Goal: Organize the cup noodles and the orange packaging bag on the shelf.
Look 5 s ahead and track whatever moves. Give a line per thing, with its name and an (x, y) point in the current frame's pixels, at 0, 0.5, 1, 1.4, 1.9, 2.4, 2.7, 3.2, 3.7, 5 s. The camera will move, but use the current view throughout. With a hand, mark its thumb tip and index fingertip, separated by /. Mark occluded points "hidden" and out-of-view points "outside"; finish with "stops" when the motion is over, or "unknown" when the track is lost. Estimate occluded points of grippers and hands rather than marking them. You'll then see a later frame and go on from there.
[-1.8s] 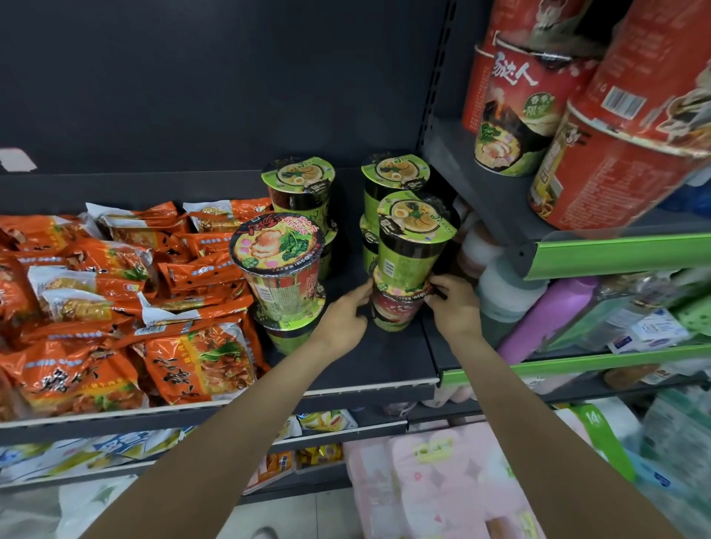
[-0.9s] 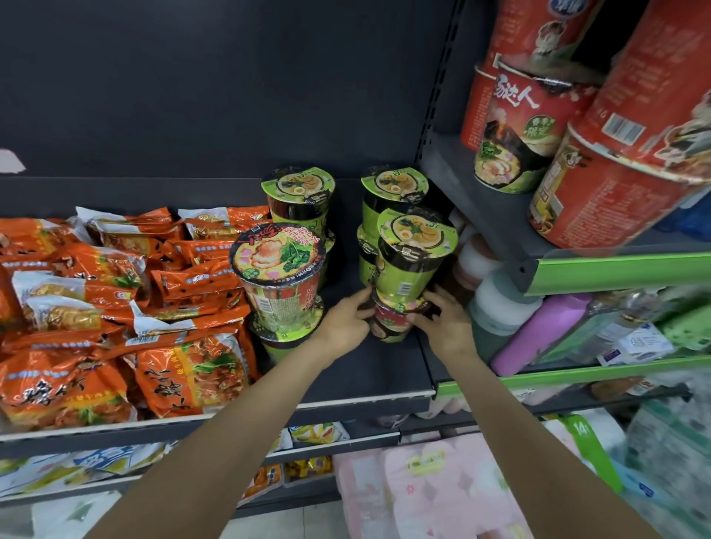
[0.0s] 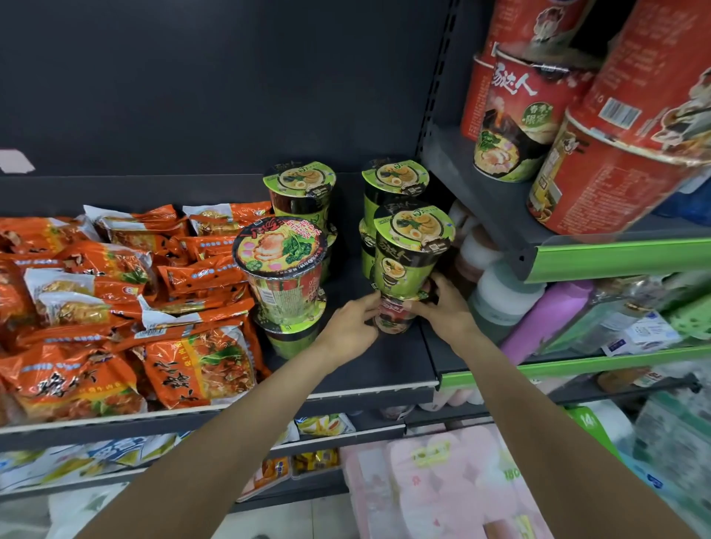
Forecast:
red noodle cup: (283, 269) (283, 269) (283, 269) (283, 269) (283, 269) (283, 269) (284, 267) (277, 268) (278, 271) (331, 267)
left hand: (368, 333)/(379, 290) (380, 320)/(372, 271) (373, 294)/(370, 241) (383, 308)/(377, 256) (379, 286)/(374, 254) (351, 231)/(367, 213) (264, 241)/(243, 207) (264, 247)/(266, 260) (259, 255)/(241, 222) (314, 255)/(299, 217)
right hand: (400, 304)/(418, 272) (414, 303)/(422, 277) (406, 280)/(434, 247) (418, 277)/(434, 254) (419, 288)/(442, 271) (381, 264)/(377, 241) (303, 255)/(332, 211) (286, 263)/(298, 242) (289, 295)/(309, 269) (338, 299)/(376, 244)

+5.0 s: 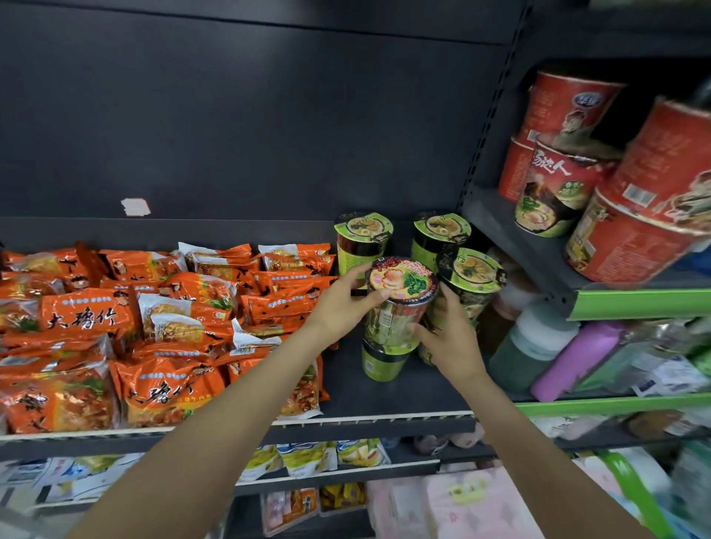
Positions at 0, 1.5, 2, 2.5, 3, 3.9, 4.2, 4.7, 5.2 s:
left hand: (390, 289)/(372, 258) (383, 300)/(369, 257) (382, 322)/(359, 284) (401, 350)/(362, 313) (394, 352)/(366, 309) (391, 347)/(360, 306) (387, 347)/(365, 306) (380, 341)/(365, 310) (368, 317)/(362, 301)
right hand: (403, 327)/(434, 282) (422, 299)/(412, 281) (421, 308)/(427, 274) (423, 353)/(420, 329) (416, 299)/(410, 276) (418, 304)/(418, 287) (420, 301)/(421, 296) (419, 300)/(417, 290) (409, 295)/(406, 279)

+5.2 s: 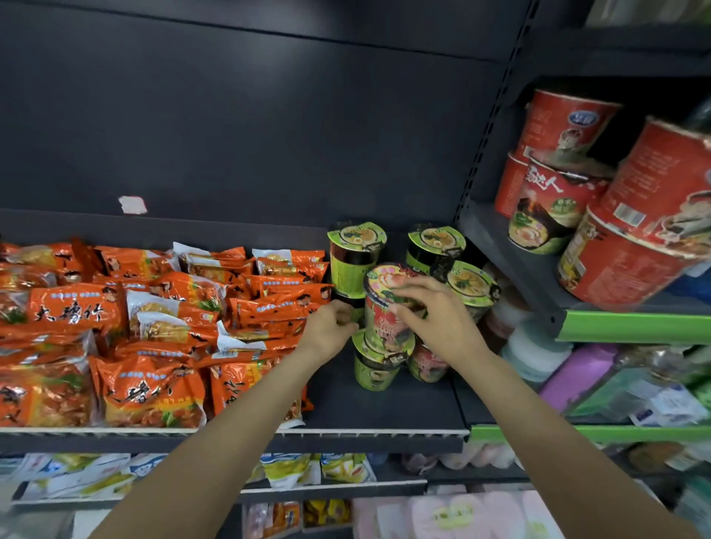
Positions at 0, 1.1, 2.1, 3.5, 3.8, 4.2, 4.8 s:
red noodle cup: (388, 309) (382, 290) stops
left hand: (354, 325)/(348, 309) (343, 232)/(343, 232) (333, 277)/(337, 264) (345, 282)/(344, 260) (345, 280)/(346, 261) (311, 255)/(318, 247) (246, 251)/(259, 242)
right hand: (393, 304)/(392, 288) (365, 245)/(363, 233) (366, 247)/(369, 229) (366, 245)/(370, 230) (364, 245)/(370, 228) (333, 235)/(339, 226) (296, 263)/(303, 245)

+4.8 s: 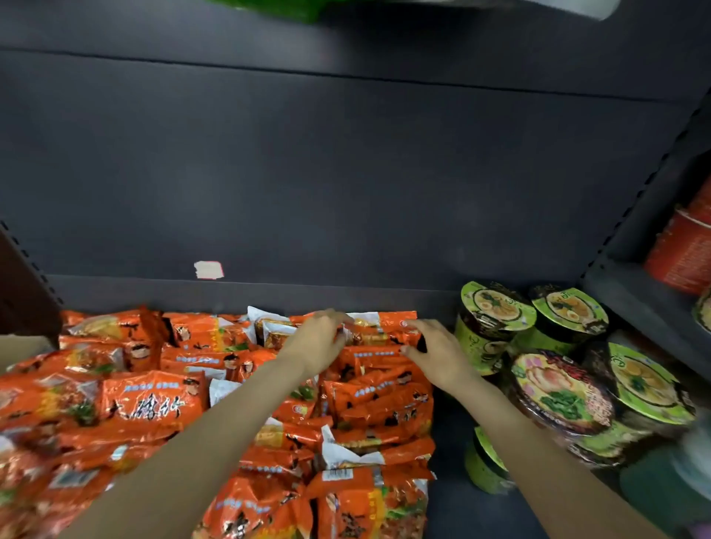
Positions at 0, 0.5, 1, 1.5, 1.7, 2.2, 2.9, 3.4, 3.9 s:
orange noodle packet: (380, 326) (380, 326) (380, 326) (373, 318) (371, 315) (373, 317) (373, 320) (373, 316) (379, 316)
orange noodle packet: (375, 356) (376, 334) (373, 336) (366, 335) (366, 335) (367, 346) (370, 349) (375, 354) (381, 356)
left hand: (343, 328)/(353, 314) (342, 333)/(358, 333) (336, 335)/(354, 341) (341, 318)/(350, 309) (360, 326)/(365, 317) (346, 311)/(350, 316) (348, 334)/(355, 330) (349, 332)/(355, 333) (375, 326)/(377, 324)
right hand: (402, 343)/(404, 317) (411, 337)/(406, 330) (400, 342)/(398, 336) (410, 323)/(402, 317) (393, 322)/(391, 310) (402, 341)/(402, 331) (405, 336)/(400, 328) (418, 346)/(413, 349) (420, 349)/(414, 353)

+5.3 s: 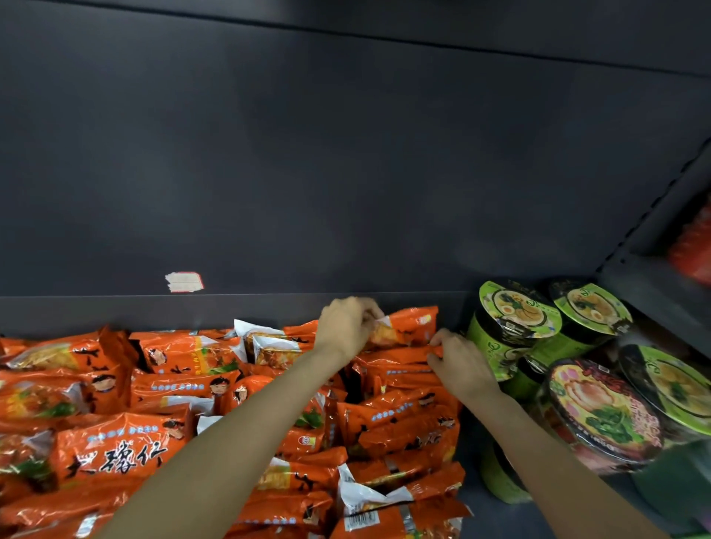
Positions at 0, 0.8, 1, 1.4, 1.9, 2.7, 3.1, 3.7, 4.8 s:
orange noodle packet: (389, 413) (389, 413) (389, 413) (389, 413) (389, 413) (389, 413) (393, 408) (407, 409) (418, 442)
orange noodle packet: (400, 520) (400, 520) (400, 520) (400, 520) (400, 520) (400, 520) (400, 520) (400, 520) (415, 530)
left hand: (372, 318)/(379, 315) (402, 344)/(399, 321) (385, 320)/(384, 319) (360, 337)/(374, 318) (358, 333)/(362, 326) (368, 363)/(376, 362) (368, 355)/(386, 353) (373, 401)/(386, 379) (373, 477)/(376, 448)
right hand: (430, 347)/(431, 339) (423, 352)/(409, 317) (424, 354)/(418, 335) (433, 357)/(423, 338) (442, 379)/(441, 359) (424, 369)/(427, 349) (436, 382)/(434, 383) (434, 424)/(441, 386) (470, 510)/(478, 472)

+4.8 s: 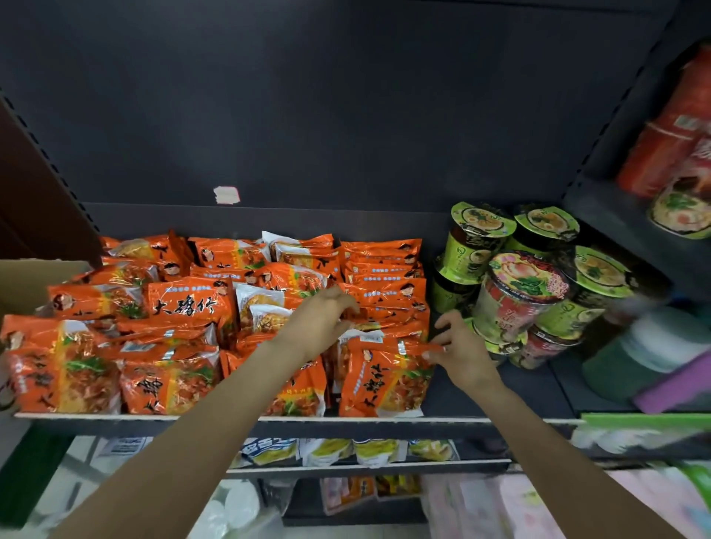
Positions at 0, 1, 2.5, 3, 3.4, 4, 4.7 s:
orange noodle packet: (378, 331) (363, 334) (394, 332) (391, 331) (384, 336) (382, 342) (371, 343)
orange noodle packet: (388, 376) (385, 372) (409, 383) (405, 383) (397, 383) (402, 382) (396, 377)
left hand: (353, 319)/(358, 306) (346, 337)/(353, 321) (372, 331)/(373, 303) (376, 336)/(381, 299) (375, 329)/(369, 293) (364, 361)/(370, 316) (374, 360)/(381, 307)
right hand: (423, 350)/(432, 328) (439, 365)/(436, 329) (427, 368)/(430, 325) (424, 360)/(421, 336) (413, 365)/(411, 347) (415, 377)/(414, 327) (408, 370)/(399, 306)

